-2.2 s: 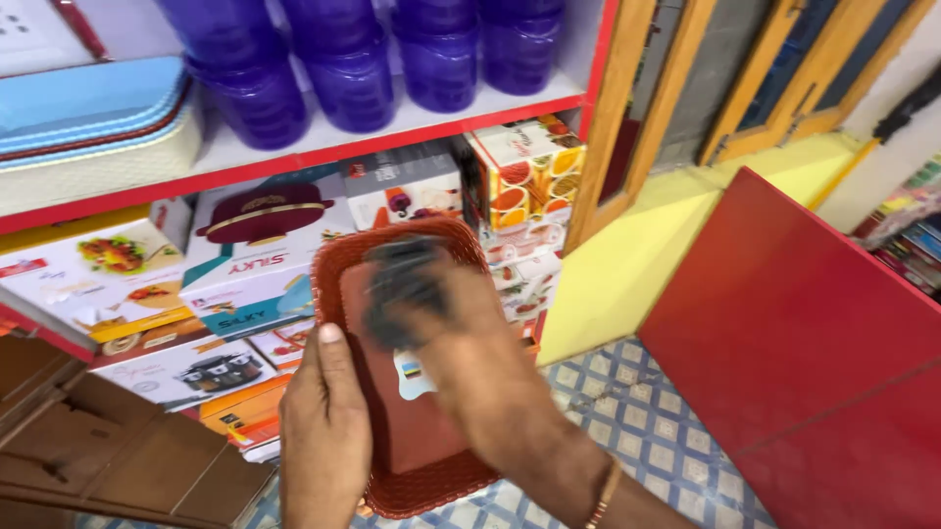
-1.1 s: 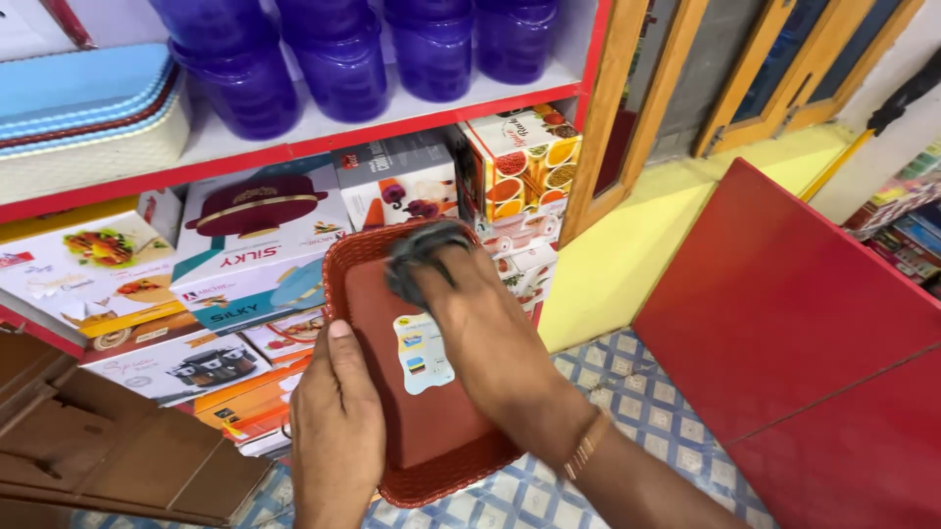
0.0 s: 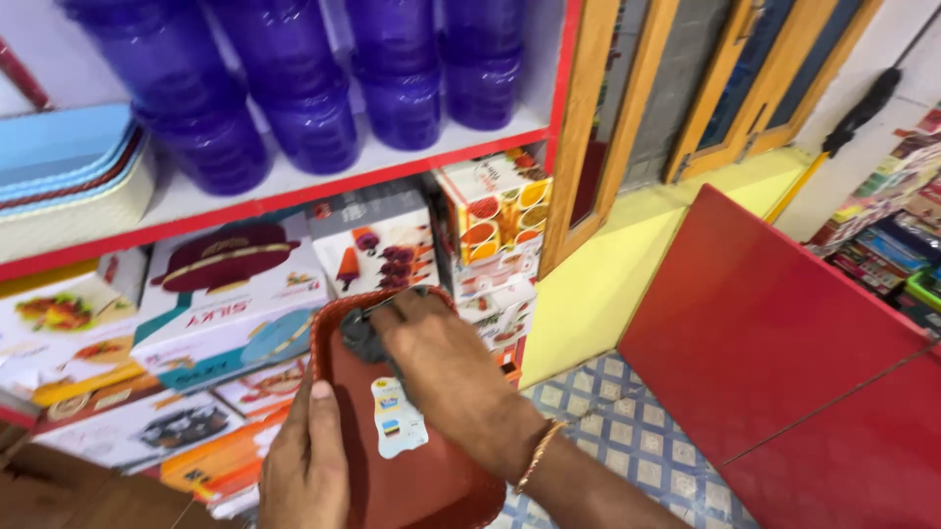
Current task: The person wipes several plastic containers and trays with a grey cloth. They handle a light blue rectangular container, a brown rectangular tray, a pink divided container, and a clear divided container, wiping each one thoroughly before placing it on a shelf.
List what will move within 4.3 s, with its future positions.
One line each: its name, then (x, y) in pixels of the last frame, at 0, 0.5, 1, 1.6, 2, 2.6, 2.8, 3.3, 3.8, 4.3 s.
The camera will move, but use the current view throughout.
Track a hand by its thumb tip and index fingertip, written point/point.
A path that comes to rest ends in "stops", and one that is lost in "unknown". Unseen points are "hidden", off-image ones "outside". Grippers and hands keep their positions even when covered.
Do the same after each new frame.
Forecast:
brown rectangular tray: (409, 414) (377, 381) (431, 398) (343, 355) (357, 336) (329, 348) (348, 356) (381, 391) (376, 385) (368, 384)
grey cloth: (370, 329) (347, 375) (359, 340) (337, 460) (360, 419) (407, 389) (395, 419) (446, 340) (379, 437) (393, 454)
left hand: (313, 393)/(306, 378) (291, 371)/(278, 354) (315, 374)/(343, 355) (232, 369)/(287, 347) (261, 374)/(305, 349) (248, 380)/(263, 344) (264, 382)/(278, 356) (320, 381)/(319, 357) (324, 379)/(309, 325) (310, 380)/(293, 333)
right hand: (402, 368)/(371, 334) (390, 455)/(345, 415) (344, 312)/(344, 278) (354, 508)/(334, 474) (354, 527)/(333, 482) (432, 475)/(378, 448) (399, 491)/(375, 477) (458, 345)/(452, 316) (417, 461)/(391, 428) (439, 434)/(390, 411)

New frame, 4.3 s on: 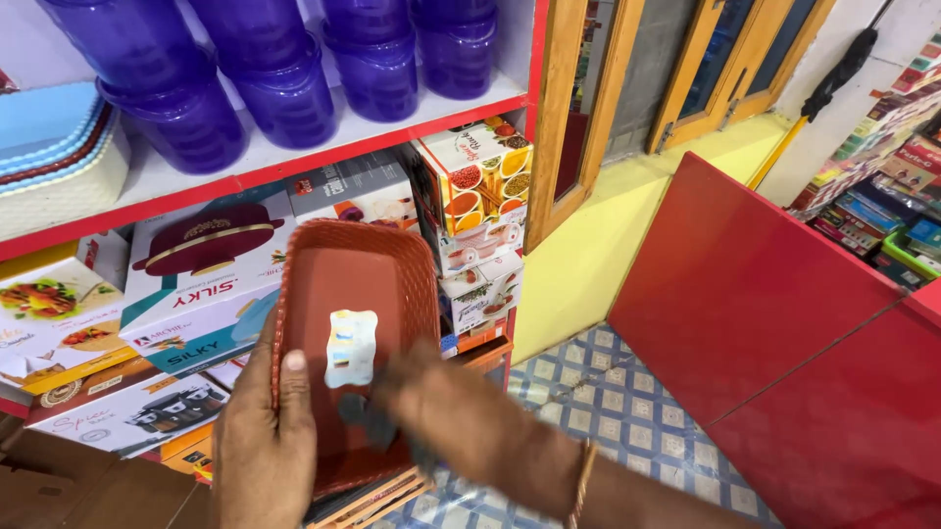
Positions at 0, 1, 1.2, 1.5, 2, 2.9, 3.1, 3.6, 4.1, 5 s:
brown rectangular tray: (356, 353) (381, 368) (391, 343) (411, 396) (418, 399) (405, 386) (397, 385) (363, 370) (349, 347) (382, 361)
grey cloth: (382, 419) (344, 357) (399, 343) (363, 328) (378, 258) (364, 278) (342, 320) (330, 430) (313, 407) (371, 328)
left hand: (297, 349)/(278, 305) (315, 390)/(297, 357) (299, 375)/(264, 340) (317, 376)/(302, 326) (309, 372)/(296, 325) (295, 366)/(282, 314) (293, 364)/(282, 317) (227, 369)/(245, 317) (233, 365)/(218, 326) (295, 368)/(301, 358)
right hand: (427, 399)/(378, 379) (371, 391)/(293, 323) (362, 416)/(287, 363) (403, 347)/(358, 286) (378, 305)/(361, 270) (395, 299)/(376, 262) (362, 331)/(348, 301) (351, 445)/(331, 425) (328, 481)/(307, 387) (403, 355)/(402, 284)

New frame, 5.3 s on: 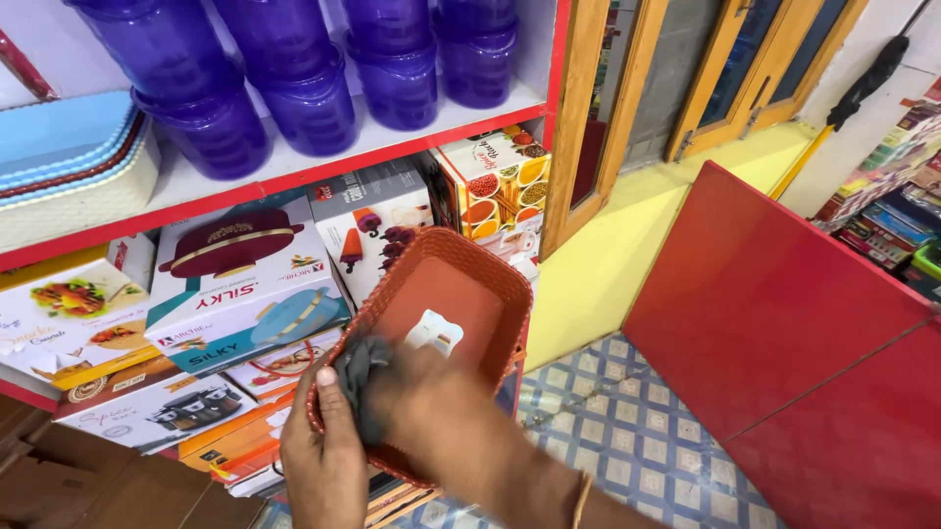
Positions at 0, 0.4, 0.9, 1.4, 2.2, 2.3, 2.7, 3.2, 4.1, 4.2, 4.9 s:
brown rectangular tray: (423, 350) (395, 354) (413, 386) (354, 406) (411, 447) (396, 446) (398, 411) (324, 382) (334, 398) (342, 413) outside
grey cloth: (363, 382) (353, 381) (274, 368) (262, 423) (276, 345) (301, 366) (320, 328) (408, 280) (342, 392) (344, 397) (146, 332)
left hand: (325, 371)/(338, 355) (294, 382)/(320, 364) (281, 401)/(297, 377) (224, 424)/(251, 398) (336, 414)/(324, 357) (325, 410)/(312, 350) (319, 392)/(303, 326) (245, 386)/(219, 337) (274, 342)/(297, 338) (283, 356)/(308, 345) (109, 421)/(91, 337)
right hand: (399, 421)/(382, 391) (380, 431)/(363, 410) (333, 426)/(270, 380) (311, 460)/(250, 382) (324, 379)/(264, 330) (339, 363)/(279, 312) (362, 337)/(310, 267) (451, 303)/(410, 232) (361, 432)/(350, 369) (373, 428)/(348, 373) (233, 377)/(40, 246)

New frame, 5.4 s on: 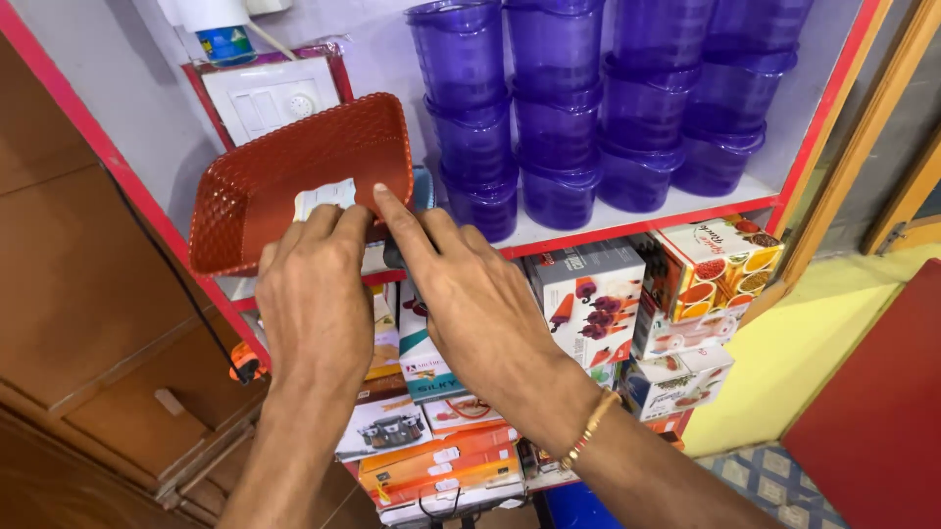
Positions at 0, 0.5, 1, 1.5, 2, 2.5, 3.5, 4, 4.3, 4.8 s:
brown rectangular tray: (301, 184) (323, 174) (361, 188) stops
grey cloth: (394, 253) (400, 247) (447, 277) (811, 241) outside outside outside outside outside outside
left hand: (345, 251)/(361, 216) (357, 221)/(369, 189) (432, 236)/(437, 228) (734, 206)/(744, 229) outside outside outside outside outside (841, 387)/(794, 329)
right hand: (450, 297)/(387, 178) (429, 283)/(393, 173) (461, 292)/(439, 178) (869, 316)/(902, 210) outside unknown

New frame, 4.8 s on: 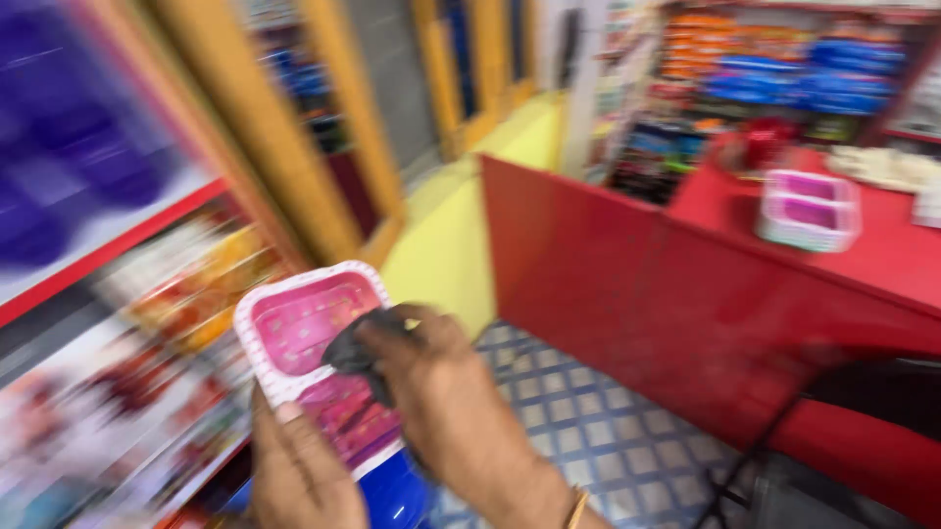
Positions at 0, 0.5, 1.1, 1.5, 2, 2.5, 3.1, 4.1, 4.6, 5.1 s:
grey cloth: (368, 345) outside (115, 400) (110, 437) outside outside outside (125, 463) (117, 511) (150, 472)
pink divided container with white rim: (324, 367) outside (152, 493) (142, 479) outside outside outside outside outside outside
left hand: (289, 403)/(262, 361) outside outside/(77, 522) outside outside outside outside outside outside outside
right hand: (381, 379)/(356, 333) outside (139, 425)/(86, 400) (130, 527)/(61, 522) outside outside outside (162, 496)/(125, 453) (159, 524)/(117, 503) (176, 472)/(145, 463)

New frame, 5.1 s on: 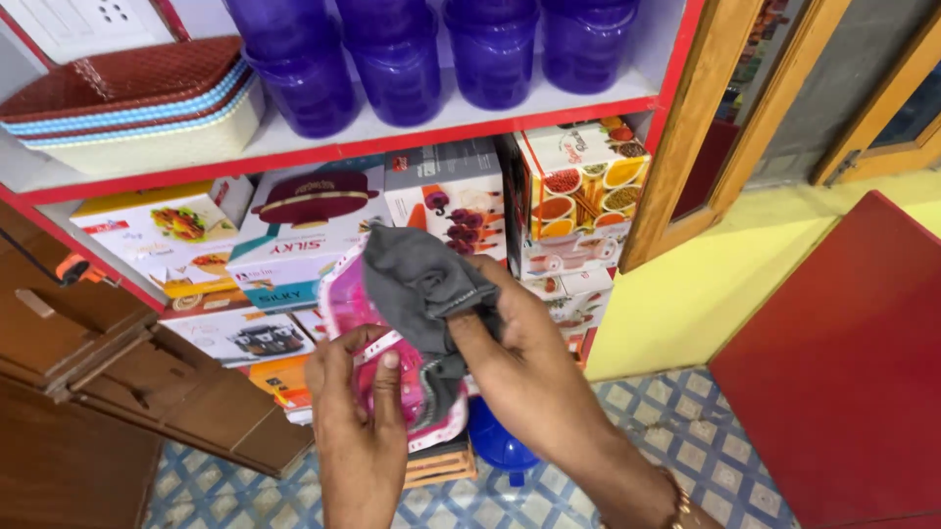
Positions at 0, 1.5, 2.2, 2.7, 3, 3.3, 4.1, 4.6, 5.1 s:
grey cloth: (423, 294) (388, 294) (318, 313) (305, 310) (315, 288) (296, 302) (445, 191) (416, 286) (423, 231)
pink divided container with white rim: (382, 345) (388, 354) (373, 361) (359, 372) (377, 335) (361, 273) (414, 351) (341, 305) (406, 296)
left hand: (395, 362)/(370, 332) (337, 348)/(364, 325) (342, 330)/(364, 315) (330, 351)/(355, 325) (320, 338)/(343, 314) (320, 314)/(336, 290) (325, 310)/(366, 295) (261, 287)/(297, 291) (391, 306)/(414, 276)
right hand: (441, 310)/(422, 283) (439, 340)/(410, 267) (396, 342)/(333, 282) (378, 327)/(286, 269) (357, 314)/(290, 262) (328, 367)/(270, 312) (460, 229)/(433, 157) (447, 359)/(404, 273) (410, 274)/(403, 239)

